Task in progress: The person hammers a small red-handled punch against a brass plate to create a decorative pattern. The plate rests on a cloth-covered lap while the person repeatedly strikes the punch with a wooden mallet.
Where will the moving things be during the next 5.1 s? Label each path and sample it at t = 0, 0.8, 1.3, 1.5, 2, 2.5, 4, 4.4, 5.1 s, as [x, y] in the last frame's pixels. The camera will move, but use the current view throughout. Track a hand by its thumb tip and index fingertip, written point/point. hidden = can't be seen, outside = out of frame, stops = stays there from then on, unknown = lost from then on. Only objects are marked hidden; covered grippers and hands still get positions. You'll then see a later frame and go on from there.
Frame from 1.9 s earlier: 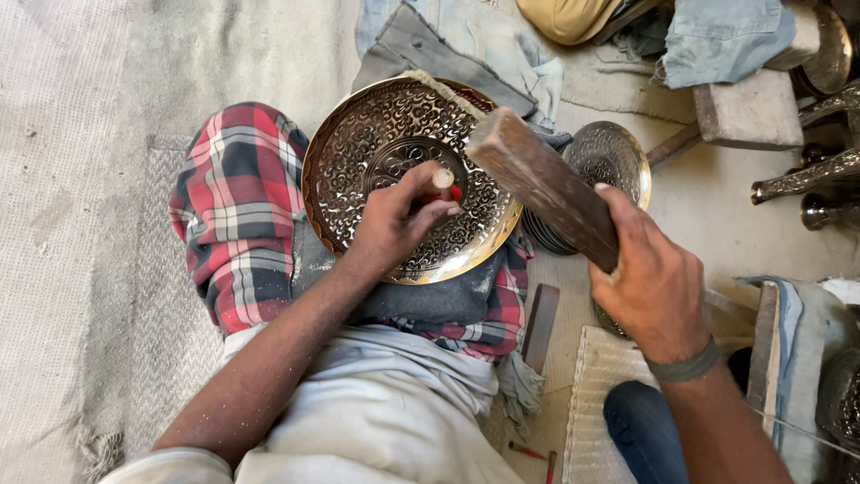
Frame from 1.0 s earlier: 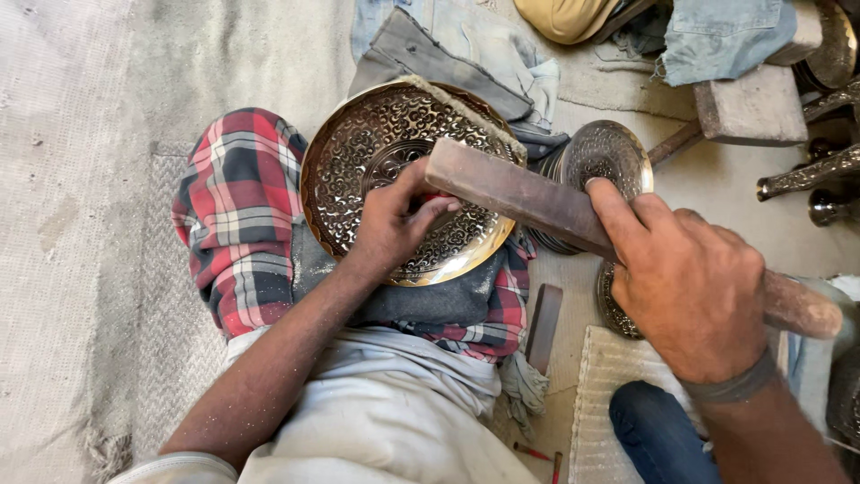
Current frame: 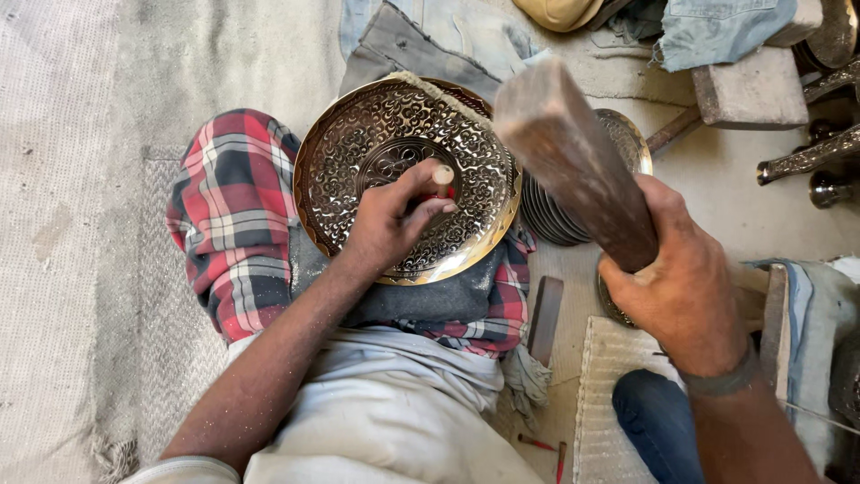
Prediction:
wooden bar mallet: [591, 181] [572, 213] [589, 214] [579, 217] [612, 222] [569, 243] [651, 160] [564, 196] [553, 223]
red and orange handled punch: [445, 184] [452, 189] [457, 191] [457, 192] [456, 195] [455, 200] [434, 192] [434, 189] [434, 203]
left hand: [449, 207]/[444, 161] [451, 216]/[451, 167] [454, 220]/[457, 171] [453, 221]/[459, 173] [453, 222]/[464, 179] [453, 228]/[469, 181] [435, 217]/[431, 174] [435, 216]/[432, 170] [433, 217]/[438, 171]
right hand: [604, 253]/[635, 173] [614, 279]/[623, 206] [604, 281]/[633, 206] [607, 283]/[627, 211] [591, 277]/[625, 216] [591, 287]/[602, 227] [567, 236]/[597, 194] [582, 259]/[605, 184] [578, 262]/[580, 200]

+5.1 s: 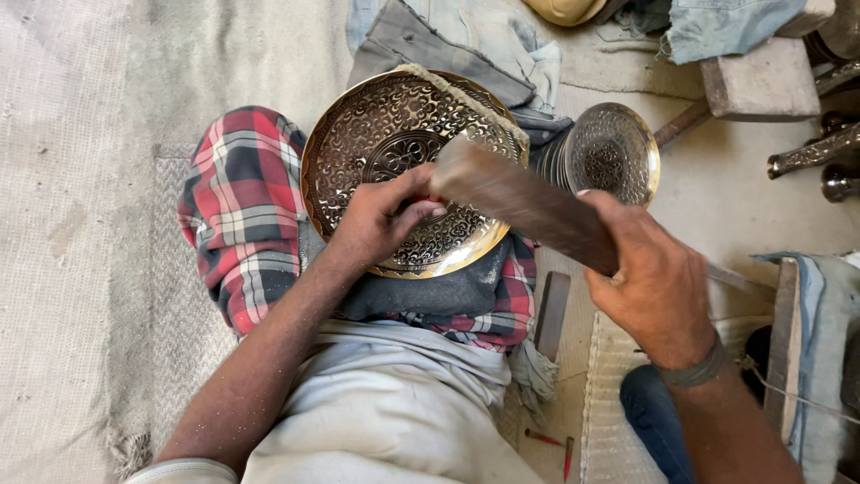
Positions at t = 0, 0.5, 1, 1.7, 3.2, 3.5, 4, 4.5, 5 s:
wooden bar mallet: [558, 218] [582, 235] [559, 202] [649, 248] [650, 218] [573, 216] [600, 228] [558, 243] [559, 235]
red and orange handled punch: [438, 198] [439, 199] [432, 187] [247, 169] [478, 180] [478, 185] [481, 185] [482, 190] [486, 201]
left hand: [437, 212]/[442, 166] [438, 213]/[442, 165] [435, 206]/[434, 164] [278, 198]/[236, 151] [466, 207]/[496, 161] [467, 208]/[498, 166] [467, 209]/[499, 173] [467, 211]/[505, 179] [470, 218]/[509, 187]
right hand: [582, 258]/[585, 195] [608, 267]/[599, 203] [581, 229]/[594, 166] [540, 264]/[598, 233] [572, 265]/[618, 220] [586, 264]/[619, 221] [572, 270]/[612, 229] [559, 289]/[592, 247] [558, 270]/[597, 238]

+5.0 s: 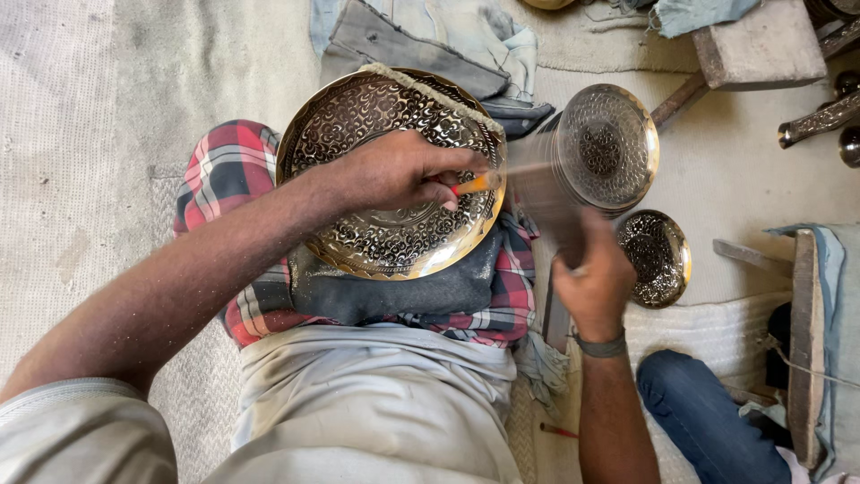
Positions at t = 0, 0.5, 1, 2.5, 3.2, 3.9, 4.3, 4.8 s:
wooden bar mallet: [554, 212] [563, 218] [623, 216] [575, 226] [583, 233] [538, 234] [629, 191] [518, 160]
red and orange handled punch: [472, 186] [475, 186] [475, 190] [462, 197] [460, 201] [453, 195] [408, 163] [410, 164]
left hand: [457, 204]/[492, 168] [461, 204]/[496, 171] [461, 207]/[497, 175] [450, 219]/[486, 178] [445, 218]/[482, 187] [443, 206]/[477, 176] [410, 195]/[399, 149] [414, 193]/[404, 144]
right hand: [558, 249]/[592, 211] [560, 260]/[595, 219] [563, 258]/[601, 221] [557, 265]/[592, 228] [550, 275]/[578, 241] [540, 279]/[565, 235] [506, 230]/[572, 173] [562, 208]/[554, 132]

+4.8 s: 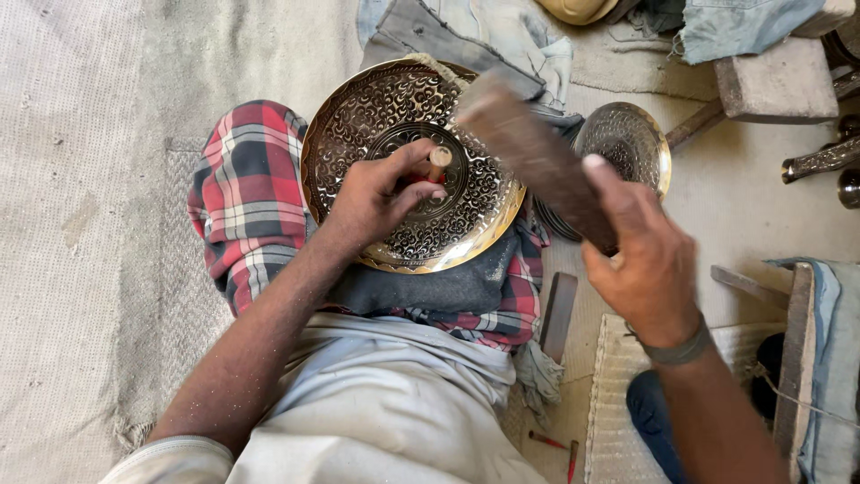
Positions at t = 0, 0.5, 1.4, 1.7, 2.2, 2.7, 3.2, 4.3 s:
wooden bar mallet: [551, 177] [570, 210] [643, 129] [571, 209] [671, 258] [557, 226] [538, 233] [605, 217]
red and orange handled punch: [438, 164] [437, 164] [434, 169] [430, 180] [443, 183] [446, 193] [443, 197] [452, 200]
left hand: [437, 194]/[435, 144] [434, 194]/[435, 145] [431, 200]/[431, 153] [430, 201]/[432, 152] [436, 207]/[450, 163] [435, 220]/[454, 178] [432, 217]/[458, 176] [436, 220]/[470, 183]
right hand: [585, 229]/[596, 157] [603, 254]/[590, 189] [576, 220]/[613, 149] [595, 242]/[589, 166] [540, 254]/[636, 212] [561, 268]/[608, 215] [565, 280]/[595, 223] [555, 274]/[610, 230]

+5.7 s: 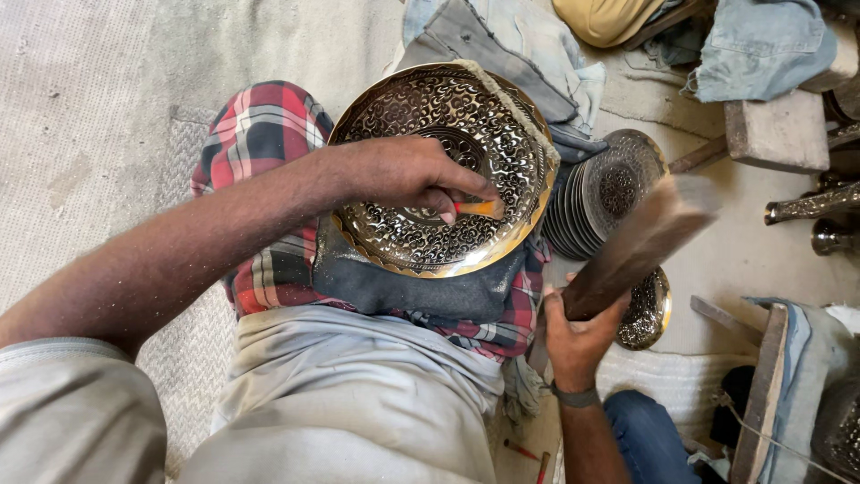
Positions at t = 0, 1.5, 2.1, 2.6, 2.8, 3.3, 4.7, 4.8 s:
wooden bar mallet: [632, 253] [650, 267] [577, 244] [687, 292] [609, 183] [596, 202] [594, 171] [628, 154]
red and orange handled punch: [476, 208] [485, 202] [482, 199] [429, 150] [446, 157] stops
left hand: [458, 223]/[499, 201] [464, 217]/[501, 197] [461, 215]/[505, 191] [442, 177]/[432, 122] [444, 185]/[441, 132] [446, 182]/[445, 131] [443, 191]/[445, 138] [447, 193]/[449, 142]
right hand: [552, 292]/[605, 257] [566, 287]/[623, 261] [554, 293]/[602, 261] [555, 271]/[642, 248] [557, 262]/[618, 212] [618, 236]/[621, 155] [611, 241]/[646, 159] [600, 231]/[665, 148]

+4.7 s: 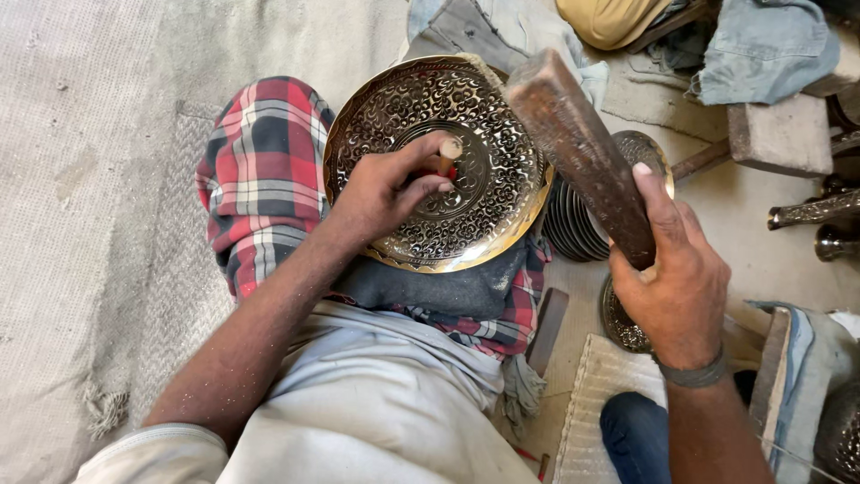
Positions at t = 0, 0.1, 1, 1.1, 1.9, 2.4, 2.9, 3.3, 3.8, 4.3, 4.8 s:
wooden bar mallet: [594, 172] [628, 156] [573, 205] [597, 172] [586, 210] [584, 283] [576, 273] [557, 270] [604, 288] [615, 235] [588, 225]
red and orange handled punch: [449, 160] [449, 162] [450, 165] [452, 156] [432, 142] [485, 211] [484, 216] [483, 218] [488, 214] [474, 186] [469, 190]
left hand: [442, 189]/[445, 137] [447, 192]/[449, 141] [448, 189]/[456, 136] [449, 188]/[457, 134] [449, 177]/[451, 129] [465, 218]/[511, 207] [465, 221]/[508, 216] [465, 224]/[511, 218] [467, 217]/[511, 208] [456, 214]/[488, 172] [451, 212]/[487, 175]
right hand: [609, 242]/[646, 161] [598, 232]/[665, 151] [605, 254]/[628, 179] [609, 260]/[623, 183] [596, 274]/[630, 217] [546, 296]/[580, 280] [553, 297]/[588, 279] [553, 297]/[589, 278] [556, 296]/[593, 277] [573, 269]/[616, 237] [572, 268]/[601, 238]

